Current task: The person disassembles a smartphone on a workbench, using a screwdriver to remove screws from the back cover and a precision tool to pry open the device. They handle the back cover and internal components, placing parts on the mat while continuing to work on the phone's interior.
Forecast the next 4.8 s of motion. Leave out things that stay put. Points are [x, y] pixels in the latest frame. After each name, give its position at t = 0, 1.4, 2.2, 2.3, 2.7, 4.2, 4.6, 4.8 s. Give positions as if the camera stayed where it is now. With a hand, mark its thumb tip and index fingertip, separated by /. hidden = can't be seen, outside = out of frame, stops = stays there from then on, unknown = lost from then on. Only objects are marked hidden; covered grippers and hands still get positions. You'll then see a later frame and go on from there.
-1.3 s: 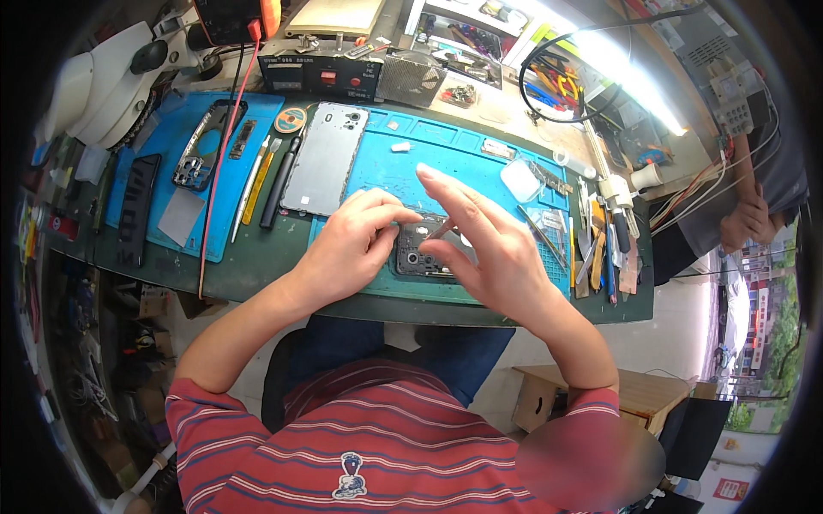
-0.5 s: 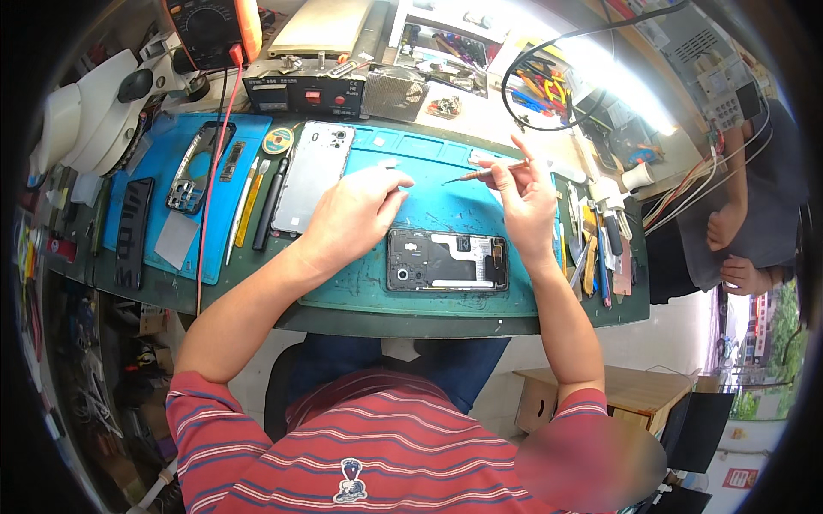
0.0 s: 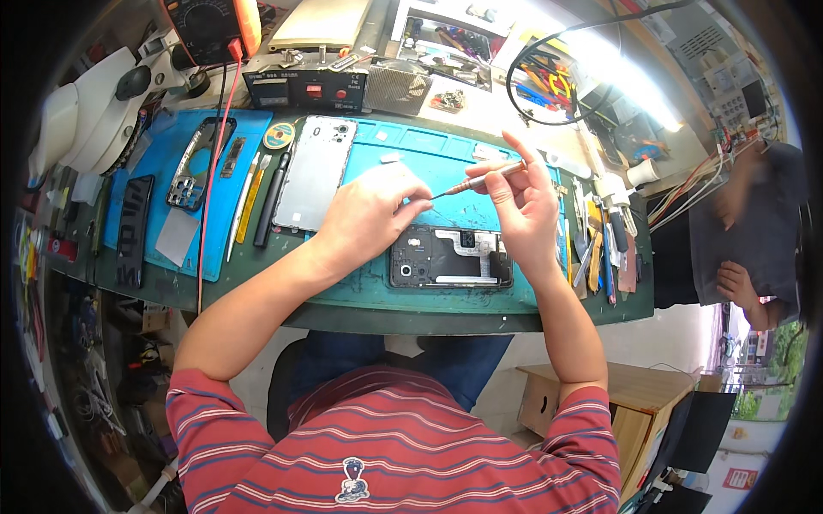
copper-colored precision screwdriver: [478, 180] [417, 253] [427, 239] [428, 237] [428, 238] hidden hidden hidden
gray phone back cover: [315, 173] [315, 173] [315, 173] [315, 173] [315, 173] [287, 272] [298, 296] [293, 313]
left hand: [422, 205]/[426, 191] [374, 269]/[395, 259] [310, 239]/[315, 213] [277, 232]/[270, 194] [267, 219]/[254, 185] [250, 275]/[252, 266] [254, 282]/[260, 283] [256, 298]/[261, 297]
right hand: [489, 172]/[499, 134] [423, 254]/[392, 214] [417, 246]/[411, 186] [417, 246]/[417, 180] [438, 227]/[455, 160] [381, 245]/[384, 223] [413, 194]/[423, 185] [413, 196]/[427, 197]

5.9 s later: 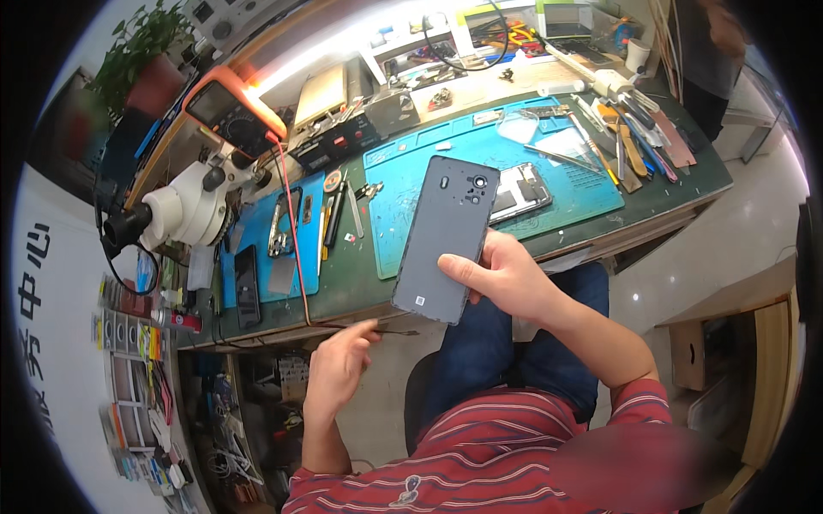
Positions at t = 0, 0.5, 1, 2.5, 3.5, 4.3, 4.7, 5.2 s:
gray phone back cover: [446, 239] [449, 235] [444, 223] [375, 248] [378, 265] stops
opened smartphone body: [508, 195] [508, 195] [508, 195] [508, 195] [508, 195] [508, 195] [508, 195] [489, 204]
green corded rotary tool: [217, 288] [217, 288] [217, 288] [217, 288] [559, 308] [623, 271] [629, 264] [623, 258]
left hand: [364, 333]/[371, 328] [403, 296]/[399, 292] [429, 340]/[415, 346] [230, 300]/[215, 295] [380, 295]/[349, 264] [430, 228]/[412, 187] [502, 229]/[481, 176] [494, 207]/[477, 184]
right hand: [439, 263]/[432, 262] [442, 268]/[437, 256] [453, 249]/[451, 234] [398, 243]/[392, 207] [528, 329]/[528, 306] [605, 293]/[622, 250] [613, 285]/[629, 244] [611, 283]/[623, 239]

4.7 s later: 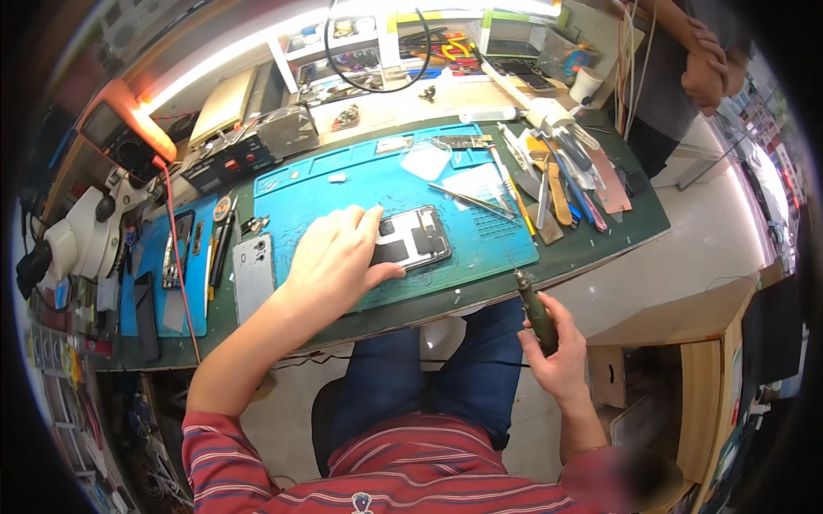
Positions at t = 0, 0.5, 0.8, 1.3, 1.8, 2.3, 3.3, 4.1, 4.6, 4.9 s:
opened smartphone body: [396, 244] [379, 248] [376, 275] [379, 283] stops
green corded rotary tool: [538, 315] [531, 308] [524, 306] [521, 300] [515, 301] [515, 302] [517, 303] [507, 317] [504, 323] [496, 332]
left hand: [394, 273]/[376, 212] [384, 252]/[372, 219] [387, 265]/[384, 258] [391, 271]/[385, 266] stops
right hand: [518, 334]/[540, 293] [515, 332]/[533, 289] [524, 329]/[528, 289] [534, 325]/[527, 284] [530, 328]/[522, 288] [528, 330]/[521, 289] [530, 331]/[523, 290] [517, 343]/[513, 303] [512, 347]/[508, 307] [503, 355]/[499, 317]

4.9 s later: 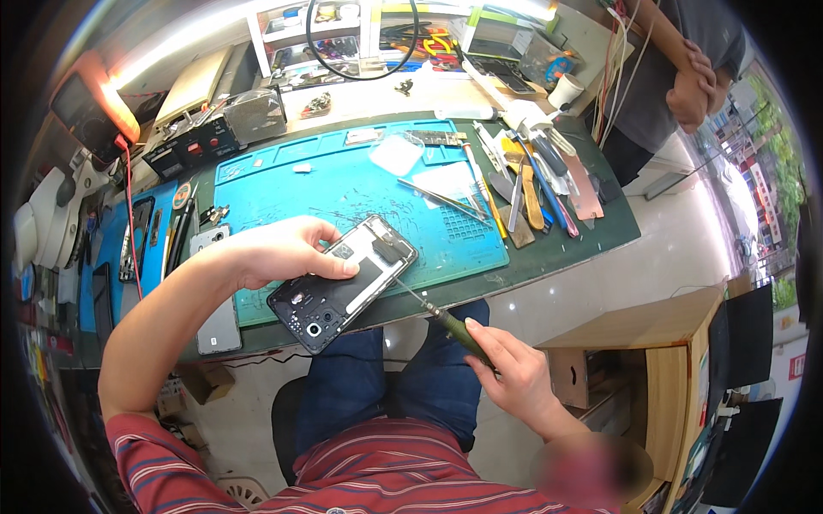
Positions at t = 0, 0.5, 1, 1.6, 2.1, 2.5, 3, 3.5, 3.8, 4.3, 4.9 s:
opened smartphone body: [343, 283] [345, 282] [347, 282] [347, 282] [348, 283] [348, 282] [351, 282] [351, 283] [353, 282] [354, 282] [350, 249]
green corded rotary tool: [463, 335] [452, 345] [454, 346] [453, 350] [451, 357] [448, 355] [444, 365] [430, 377] [422, 385] [420, 388] [478, 367]
left hand: [355, 272]/[350, 260] [358, 268]/[351, 263] [359, 272]/[354, 261] [360, 272]/[355, 261] [361, 272]/[353, 260] [362, 271]/[354, 264] [362, 272]/[354, 261] [366, 269]/[360, 265] [367, 271]/[360, 260] [369, 271]/[359, 258] [351, 236]/[360, 224]
right hand: [470, 358]/[467, 321] [461, 368]/[455, 333] [464, 371]/[460, 333] [461, 374]/[456, 339] [456, 377]/[451, 342] [456, 376]/[449, 342] [449, 385]/[444, 352] [441, 394]/[430, 366] [437, 400]/[422, 373] [442, 406]/[423, 380] [474, 385]/[478, 353]

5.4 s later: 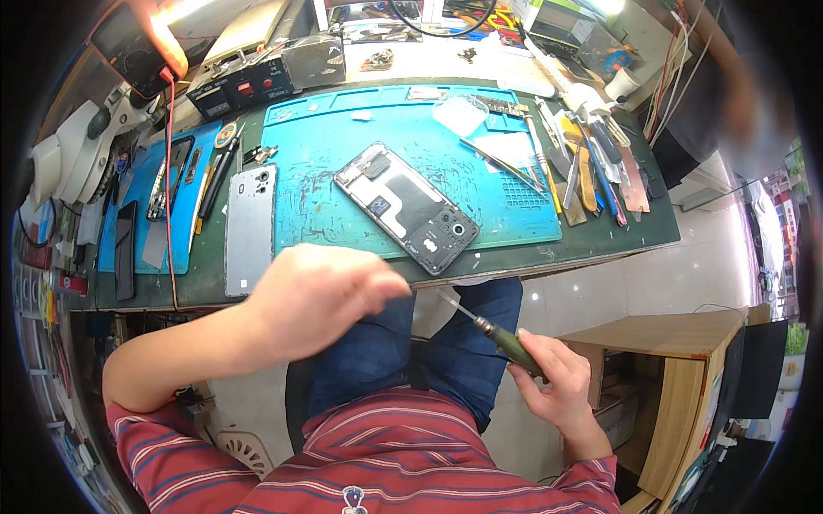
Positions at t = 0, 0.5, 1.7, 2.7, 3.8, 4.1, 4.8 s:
green corded rotary tool: [512, 347] [481, 388] [543, 298] [533, 307] [522, 312] [529, 311] [523, 317]
left hand: [392, 295]/[390, 285] [373, 370]/[372, 368] [401, 284]/[411, 215] [402, 278]/[411, 211] [406, 277]/[414, 214] stops
right hand: [510, 365]/[517, 334] [504, 394]/[489, 378] [556, 327]/[551, 286] [543, 334]/[541, 295] [535, 337]/[533, 300] [537, 337]/[535, 300] [532, 341]/[530, 305]

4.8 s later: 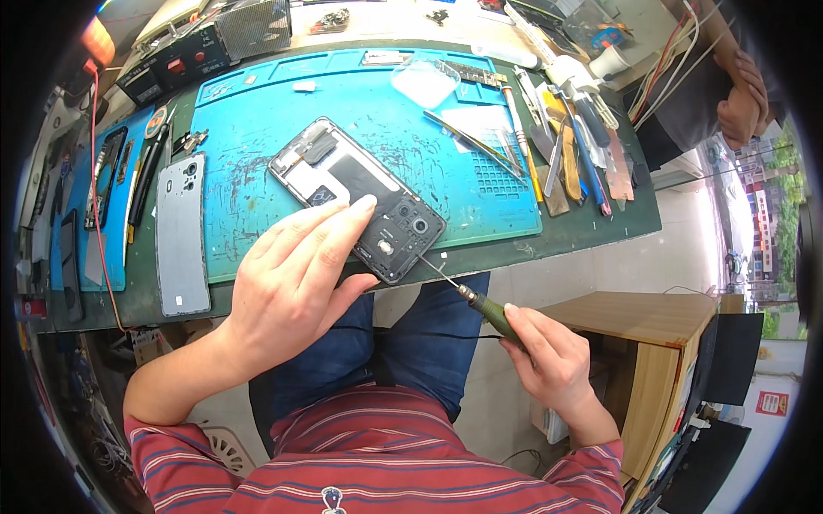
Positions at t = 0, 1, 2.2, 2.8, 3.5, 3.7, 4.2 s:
green corded rotary tool: [496, 316] [495, 321] [494, 321] [473, 353] [510, 387] [540, 332] [502, 314]
left hand: [363, 276]/[367, 205] [364, 280]/[370, 205] [361, 280]/[366, 207] [366, 338]/[383, 323] [294, 349]/[284, 350] [358, 384]/[331, 372] [355, 288]/[375, 215]
right hand: [506, 340]/[505, 306] [503, 343]/[502, 312] [500, 342]/[501, 310] [489, 364]/[482, 345] [523, 390]/[514, 380] [540, 344]/[547, 318] [512, 334]/[510, 305]

